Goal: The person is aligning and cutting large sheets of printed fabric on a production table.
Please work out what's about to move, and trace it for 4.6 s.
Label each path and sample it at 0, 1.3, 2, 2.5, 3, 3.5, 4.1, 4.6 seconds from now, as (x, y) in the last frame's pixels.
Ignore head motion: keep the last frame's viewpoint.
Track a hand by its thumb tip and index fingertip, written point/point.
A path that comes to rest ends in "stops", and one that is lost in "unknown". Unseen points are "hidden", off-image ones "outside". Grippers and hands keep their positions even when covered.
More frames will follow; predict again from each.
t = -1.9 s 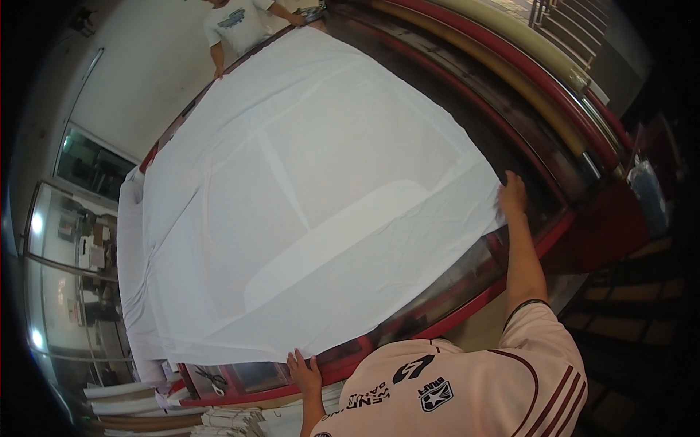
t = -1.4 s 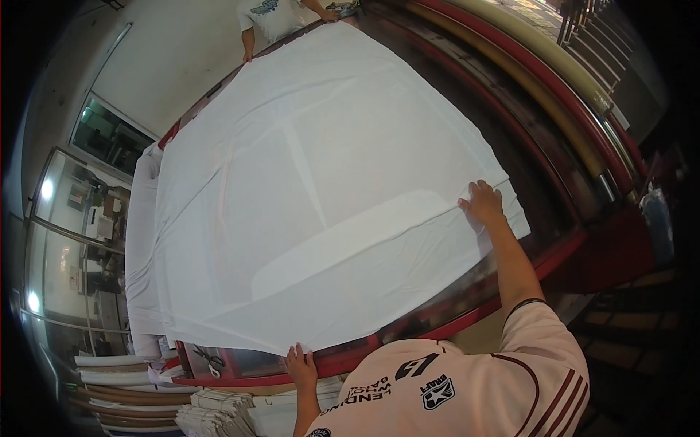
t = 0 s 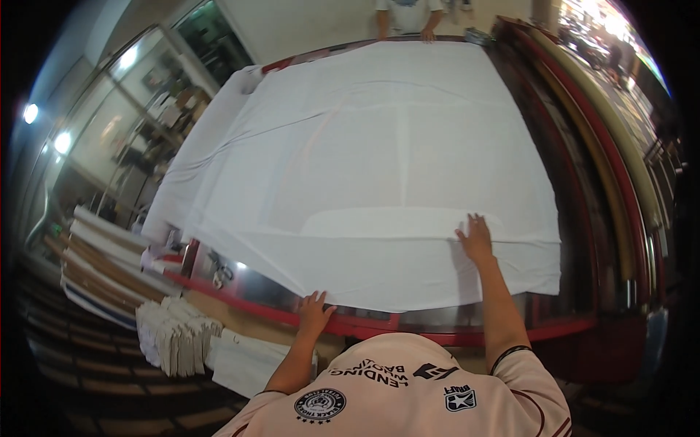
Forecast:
large white fabric sheet: (388, 169) (284, 179) (265, 158) (249, 161) (256, 169) (283, 175) (282, 179) (281, 188)
left hand: (334, 307)/(323, 292) (195, 294)/(194, 291) (194, 222)/(197, 220) (182, 196)/(181, 184) (158, 223)/(154, 217) (181, 254)/(180, 250) (219, 276)/(219, 266) (214, 269)/(215, 262)
right hand: (457, 232)/(471, 215) (318, 239)/(336, 227) (315, 237)/(341, 230) (312, 236)/(339, 228) (312, 235)/(338, 227) (310, 236)/(337, 226) (292, 274)/(303, 258) (227, 288)/(230, 283)

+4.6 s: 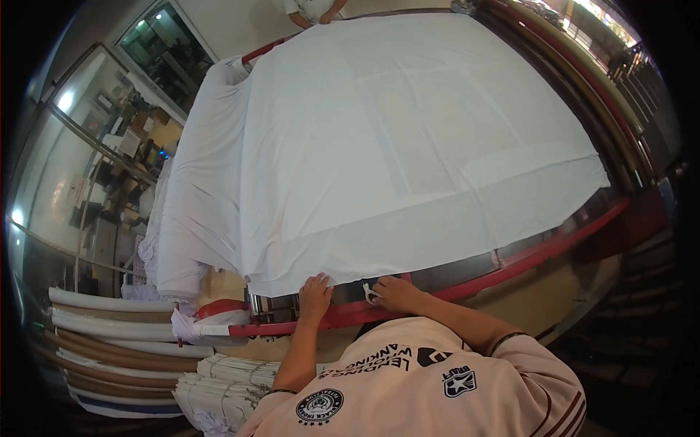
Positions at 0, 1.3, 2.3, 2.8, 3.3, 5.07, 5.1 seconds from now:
large white fabric sheet: (416, 147) (407, 148) (416, 164) (409, 155) (405, 151) (407, 133) (407, 133)
black and white handled scissors: (370, 291) (392, 295) (418, 280) (408, 248) (400, 230) (379, 167) (379, 164)
left hand: (331, 288)/(327, 277) (324, 283)/(323, 282) (393, 276)/(394, 273) (391, 280)/(392, 276) (391, 283)/(392, 278) (372, 228)/(371, 215) (372, 228)/(371, 216)
right hand: (381, 298)/(380, 290) (397, 303)/(405, 289) (418, 290)/(422, 303) (409, 257)/(416, 273) (401, 238)/(410, 255) (379, 172)/(390, 187) (379, 170)/(389, 185)

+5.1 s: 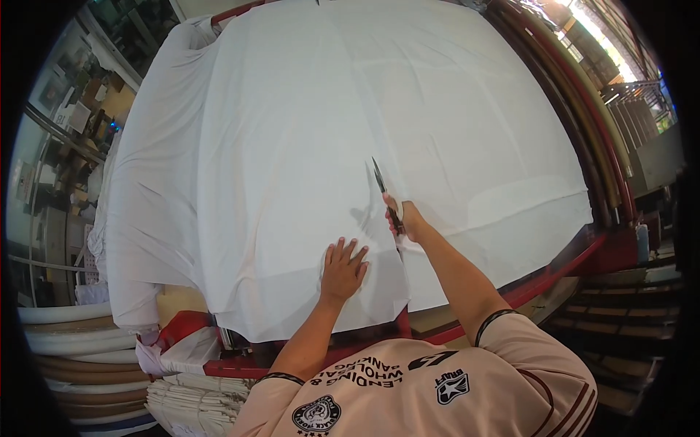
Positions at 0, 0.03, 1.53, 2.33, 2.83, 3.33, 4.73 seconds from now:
large white fabric sheet: (421, 153) (421, 152) (418, 151) (437, 149) (446, 137) (454, 125) (460, 125)
black and white handled scissors: (386, 196) (385, 192) (365, 130) (358, 102) (354, 82) (351, 75) (457, 275)
right hand: (381, 197)/(390, 215) (380, 195)/(390, 213) (357, 122)/(367, 140) (350, 93)/(359, 109) (345, 75)/(355, 90) (340, 64)/(350, 80) (461, 274)/(455, 289)

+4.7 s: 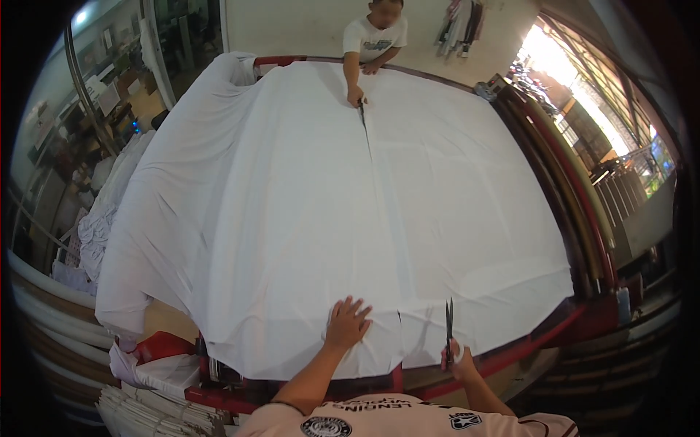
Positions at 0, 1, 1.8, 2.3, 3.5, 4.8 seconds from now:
large white fabric sheet: (459, 208) (459, 208) (504, 260) (492, 230) (440, 221) (457, 189)
black and white handled scissors: (450, 336) (421, 405) (343, 369) stops
white fabric roll's loose end: (284, 213) (239, 163) (174, 164) stops
left hand: (369, 320)/(369, 307) (151, 255)/(153, 244) (401, 345)/(401, 327) (426, 300)/(425, 294) (412, 314)/(416, 294) (358, 317)/(357, 296)
right hand: (453, 337)/(446, 350) (409, 418)/(424, 413) (416, 380)/(413, 367) (537, 365)/(541, 360) (478, 322)/(486, 322) (512, 372)/(511, 374)

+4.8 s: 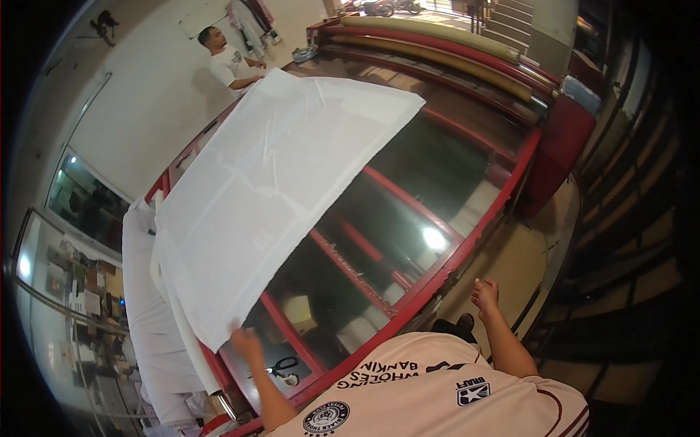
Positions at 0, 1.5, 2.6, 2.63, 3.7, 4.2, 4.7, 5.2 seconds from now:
large white fabric sheet: (273, 180) (344, 118) (363, 102) (363, 103) (342, 136) (336, 141) stops
left hand: (251, 332)/(236, 319) (431, 213)/(416, 205) (361, 176)/(346, 178) (357, 176)/(342, 179) (327, 209)/(318, 211) (317, 217)/(313, 220) (313, 220)/(309, 223) (316, 214)/(312, 218)
right hand: (476, 280)/(484, 280) (506, 145)/(507, 141) (446, 100)/(448, 97) (444, 100)/(447, 96) (449, 112)/(450, 111) (445, 113)/(449, 113) (447, 117)/(451, 111) (451, 120)/(454, 115)

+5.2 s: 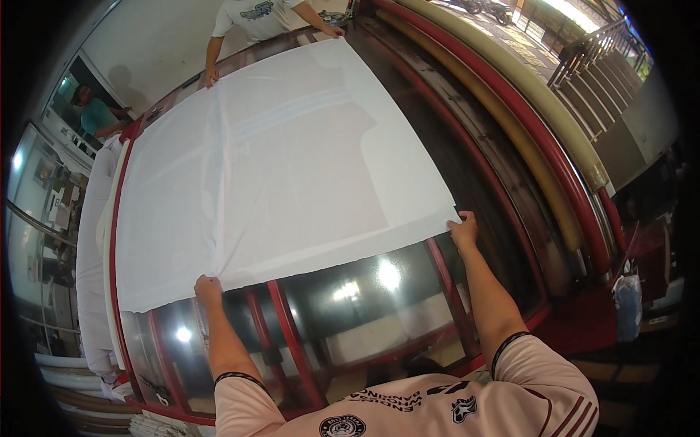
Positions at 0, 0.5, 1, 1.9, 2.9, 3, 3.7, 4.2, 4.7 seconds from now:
large white fabric sheet: (279, 175) (288, 174) (292, 172) (340, 155) (392, 156) (393, 156) (397, 162) (392, 163) (387, 163)
left hand: (213, 280)/(211, 280) (276, 273)/(259, 261) (333, 283)/(316, 268) (368, 327)/(354, 315) (362, 332)/(349, 319) stops
right hand: (447, 222)/(459, 214) (433, 211)/(444, 198) (411, 206)/(432, 191) (468, 182)/(482, 173) (486, 166)/(500, 160) unknown

